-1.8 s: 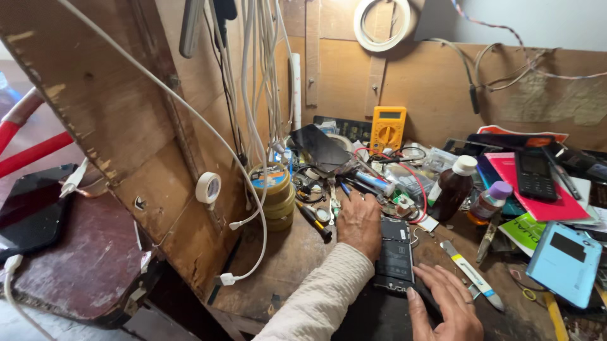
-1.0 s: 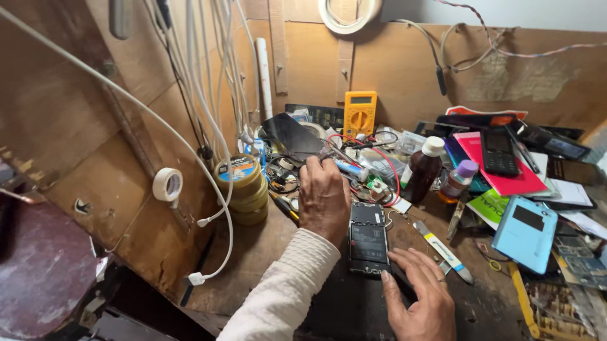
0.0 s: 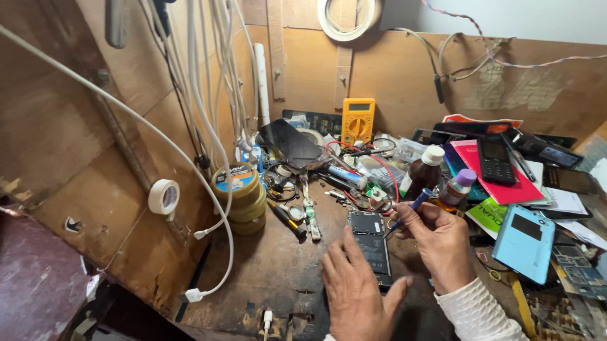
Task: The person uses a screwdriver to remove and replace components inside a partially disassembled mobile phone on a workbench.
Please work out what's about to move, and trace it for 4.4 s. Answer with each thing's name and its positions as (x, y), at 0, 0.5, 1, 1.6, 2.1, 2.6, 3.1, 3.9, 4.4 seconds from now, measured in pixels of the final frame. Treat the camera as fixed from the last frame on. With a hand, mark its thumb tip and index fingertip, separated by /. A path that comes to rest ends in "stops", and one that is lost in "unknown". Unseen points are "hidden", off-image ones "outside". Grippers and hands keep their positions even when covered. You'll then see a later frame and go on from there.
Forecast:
small blue screwdriver: (410, 209) (427, 214) (438, 210) (415, 215) (408, 215) (403, 214) (402, 215) (401, 218) (406, 220)
left hand: (407, 280)/(342, 226) (353, 287)/(332, 231) (348, 267)/(346, 221) (363, 262)/(346, 226) stops
right hand: (402, 207)/(395, 206) (419, 215)/(418, 209) (435, 210)/(439, 201) (408, 219)/(427, 186) (402, 218)/(418, 188) (389, 221)/(406, 187) (391, 222)/(402, 187) (391, 226)/(405, 191) (395, 228)/(413, 194)

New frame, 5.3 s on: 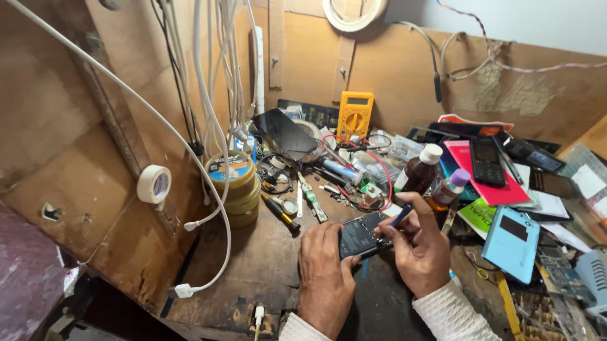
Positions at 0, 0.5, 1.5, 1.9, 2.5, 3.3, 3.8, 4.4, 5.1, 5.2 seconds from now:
black smartphone with back cover removed: (357, 239) (355, 239) (360, 235) (359, 234) (371, 228) (359, 232) stops
left hand: (352, 260)/(339, 226) (352, 260)/(337, 228) (353, 258)/(341, 223) (353, 257)/(340, 224) (373, 241)/(368, 224) (385, 226)/(399, 217) (390, 229)/(396, 218) (391, 227)/(389, 212) (387, 230)/(394, 218) (386, 228)/(395, 215)
right hand: (384, 228)/(401, 193) (383, 226)/(404, 190) (386, 228)/(406, 195) (385, 229)/(402, 196) (388, 222)/(403, 191) stops

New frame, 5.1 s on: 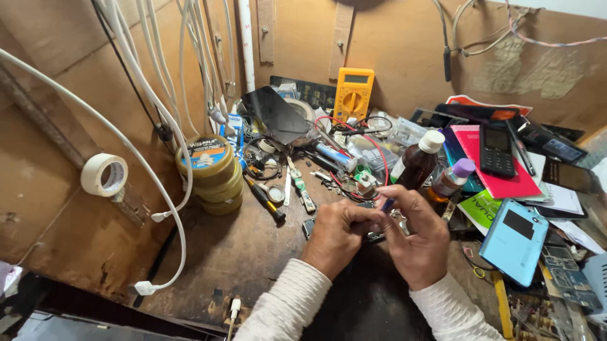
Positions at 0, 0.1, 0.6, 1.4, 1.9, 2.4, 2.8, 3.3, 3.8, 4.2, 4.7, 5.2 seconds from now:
black smartphone with back cover removed: (344, 226) (343, 225) (342, 223) (341, 222) (359, 226) (358, 224) (336, 221) (336, 228) stops
small blue screwdriver: (386, 207) (389, 205) (385, 210) (384, 211) (394, 200) (418, 226) (425, 232) (398, 220) (377, 221) (381, 221) (379, 220) (356, 208)
left hand: (374, 225)/(382, 212) (373, 223)/(384, 209) (373, 221)/(380, 206) (375, 227)/(373, 210) (350, 239)/(347, 209) (352, 247)/(331, 204) (342, 219)/(320, 205) (334, 206)/(336, 198) (334, 211)/(334, 200) (334, 210)/(333, 196) stops
right hand: (375, 213)/(382, 187) (379, 213)/(388, 188) (379, 214)/(382, 193) (376, 217)/(381, 193) (380, 208)/(400, 171) (406, 229)/(422, 204) (410, 231)/(413, 227) (403, 219)/(401, 216) (384, 219)/(381, 216) (391, 222)/(388, 217) (388, 220)/(386, 217) (357, 207)/(364, 202)

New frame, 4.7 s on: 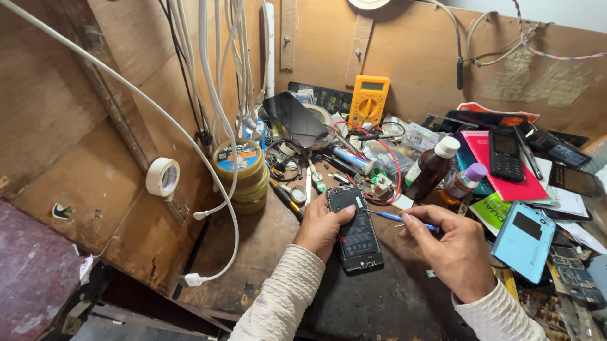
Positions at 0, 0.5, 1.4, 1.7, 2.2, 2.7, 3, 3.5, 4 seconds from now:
small blue screwdriver: (398, 219) (376, 207) (371, 207) (370, 205) (369, 205) (369, 204) (380, 186) (378, 182) (378, 190)
right hand: (407, 218)/(404, 216) (377, 206)/(383, 202) (381, 207)/(389, 208) (379, 208)/(387, 205) (374, 207)/(388, 199) (386, 206)/(364, 199) (362, 200)/(365, 173) (368, 191)/(390, 154) (379, 191)/(389, 162)

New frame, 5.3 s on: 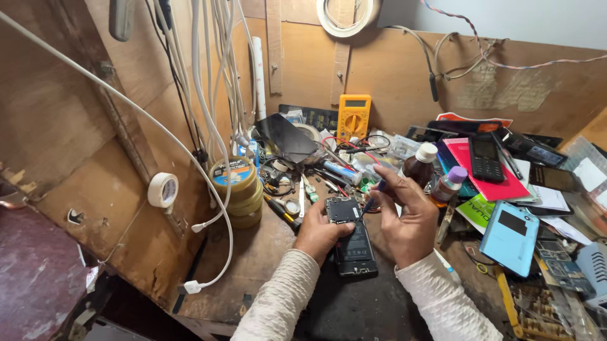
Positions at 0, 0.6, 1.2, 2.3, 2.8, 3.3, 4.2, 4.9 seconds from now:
small blue screwdriver: (372, 200) (373, 204) (380, 193) (386, 202) (373, 212) (361, 214) (391, 221) (399, 223)
left hand: (351, 226)/(345, 202) (352, 229)/(342, 190) (349, 229)/(341, 191) (350, 229)/(344, 197) (351, 230)/(345, 197) (350, 230)/(346, 198) (351, 228)/(347, 201) (352, 228)/(349, 203)
right hand: (373, 193)/(380, 166) (371, 195)/(377, 171) (375, 199)/(384, 169) (382, 216)/(384, 189) (368, 225)/(373, 219) (365, 226)/(373, 214) (386, 233)/(391, 225) (389, 232)/(394, 222)

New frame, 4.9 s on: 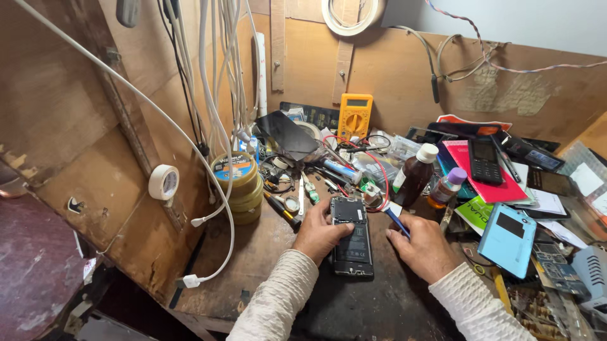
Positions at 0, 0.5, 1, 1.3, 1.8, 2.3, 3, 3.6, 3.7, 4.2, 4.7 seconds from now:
small blue screwdriver: (398, 223) (402, 224) (411, 223) (402, 221) (419, 196) (381, 198) (371, 197) (370, 199) (369, 196) (369, 197) (366, 201)
right hand: (388, 232)/(393, 222) (394, 233)/(397, 227) (398, 234)/(403, 230) (390, 229)/(396, 221) (410, 203)/(409, 202) (373, 198)/(395, 173) (358, 204)/(379, 173) (363, 198)/(379, 170) (367, 205)/(380, 172) (364, 197)/(377, 171) (374, 193)/(375, 168)

